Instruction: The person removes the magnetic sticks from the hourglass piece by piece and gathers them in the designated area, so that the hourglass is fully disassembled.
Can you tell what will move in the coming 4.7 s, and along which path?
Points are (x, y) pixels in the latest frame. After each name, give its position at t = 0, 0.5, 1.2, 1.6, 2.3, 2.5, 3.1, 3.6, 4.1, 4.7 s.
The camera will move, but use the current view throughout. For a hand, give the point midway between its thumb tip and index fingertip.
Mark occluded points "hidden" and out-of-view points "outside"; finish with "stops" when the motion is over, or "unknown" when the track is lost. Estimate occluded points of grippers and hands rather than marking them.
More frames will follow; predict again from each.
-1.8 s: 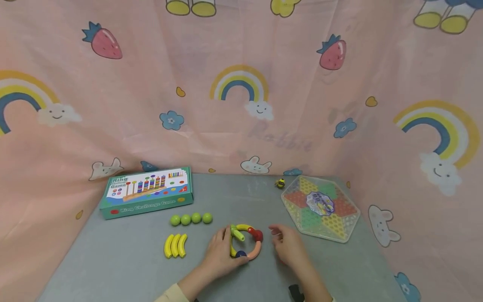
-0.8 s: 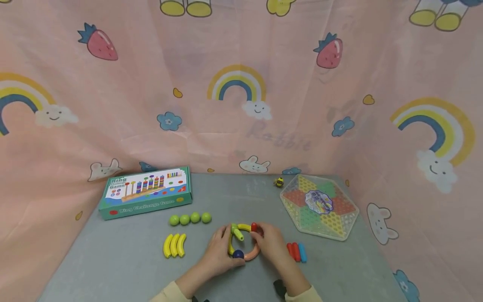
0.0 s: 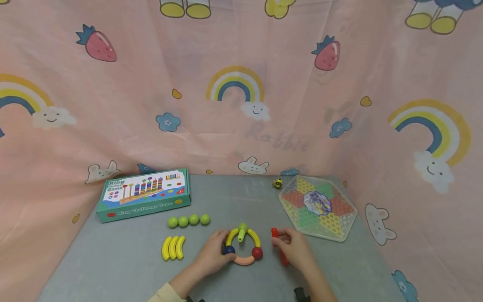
red magnetic stick: (275, 233) (293, 236) (308, 249) (308, 253) stops
light green magnetic stick: (241, 235) (241, 236) (242, 235) (242, 234) (243, 236) (244, 236) (247, 237) (256, 233) (286, 240) (311, 250)
pink curved magnetic stick: (244, 261) (235, 262) (230, 258) (228, 255) (226, 250) (227, 250) stops
dark blue magnetic ball: (229, 251) (224, 246) (224, 239) (225, 238) (226, 237) (229, 237) (234, 235) stops
yellow curved magnetic stick: (231, 236) (232, 233) (236, 230) (236, 229) (239, 230) (239, 230) (241, 231) (245, 232) (249, 234) (250, 234)
green magnetic ball: (243, 227) (246, 231) (250, 233) (251, 232) (253, 236) (254, 236) (255, 240) (257, 242) (260, 244) (261, 245)
yellow curved magnetic stick: (254, 237) (254, 244) (253, 248) (253, 247) (253, 251) (253, 253) (252, 261) stops
red magnetic ball: (257, 253) (250, 260) (243, 261) (243, 260) (241, 262) stops
left hand: (241, 241) (236, 242) (233, 237) (231, 234) (241, 234) (244, 241) (248, 243) (247, 245) (246, 247) (241, 247)
right hand: (280, 236) (298, 236) (315, 251) (316, 251) (287, 232) (268, 231) (252, 238) (260, 231) (290, 236) (317, 249)

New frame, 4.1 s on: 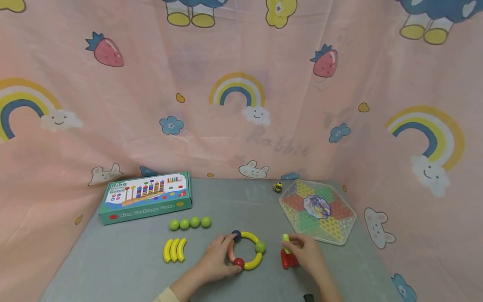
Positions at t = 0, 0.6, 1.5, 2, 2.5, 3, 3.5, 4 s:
light green magnetic stick: (286, 242) (311, 252) stops
pink curved magnetic stick: (230, 251) (231, 251) (231, 250) (231, 250) (232, 250) (225, 251) (222, 250) (198, 245)
left hand: (246, 249) (241, 249) (243, 248) (242, 247) (242, 248) (238, 249) (234, 248) (210, 242)
right hand: (291, 238) (317, 252) (306, 240) (267, 238) (264, 242) stops

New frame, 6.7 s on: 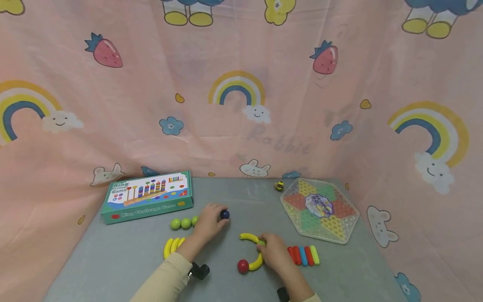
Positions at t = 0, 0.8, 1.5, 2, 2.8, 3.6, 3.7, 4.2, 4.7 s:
yellow curved magnetic stick: (250, 237) (250, 237) (242, 243) (240, 242) (231, 244) (201, 244) (200, 245) (195, 248) (194, 248)
green magnetic ball: (261, 244) (261, 244) (254, 245) (255, 245) (257, 244) (250, 244) stops
yellow curved magnetic stick: (257, 263) (257, 263) (258, 265) (259, 266) (260, 264) (259, 253) (259, 251) stops
red magnetic ball: (243, 266) (243, 266) (249, 276) (251, 276) (251, 274) (259, 274) (260, 273) (263, 268) (262, 268)
left hand: (235, 213) (229, 217) (251, 243) (247, 243) (243, 245) (215, 243) (214, 244) (210, 247) (214, 242)
right hand: (264, 243) (264, 242) (257, 244) (258, 244) (267, 249) stops

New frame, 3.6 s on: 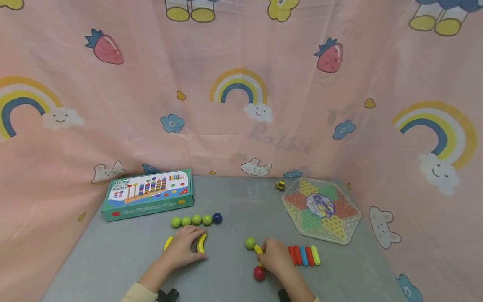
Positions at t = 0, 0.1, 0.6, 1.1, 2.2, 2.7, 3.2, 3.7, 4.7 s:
green magnetic ball: (251, 243) (250, 243) (248, 242) (248, 242) (241, 243) (231, 217) stops
yellow curved magnetic stick: (260, 253) (259, 250) (258, 247) (258, 248) (254, 245) (253, 246) (253, 245) (253, 246) (246, 253)
red magnetic ball: (259, 273) (260, 272) (263, 268) (262, 268) (262, 262) (262, 262) (262, 262) (262, 263) (259, 249)
left hand: (215, 242) (214, 243) (210, 246) (214, 241) (251, 242) (241, 217) (239, 215) (239, 216) (250, 248)

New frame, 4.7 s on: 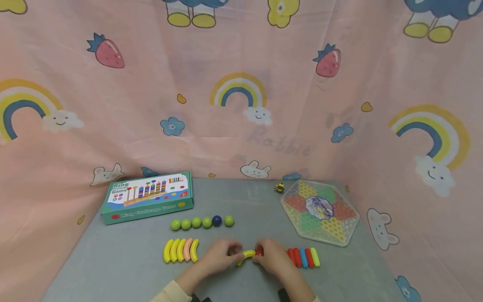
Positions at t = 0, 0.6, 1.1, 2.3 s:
yellow curved magnetic stick: (246, 255) (242, 255) (234, 257) (204, 249)
left hand: (250, 250) (250, 255) (251, 255) (218, 248)

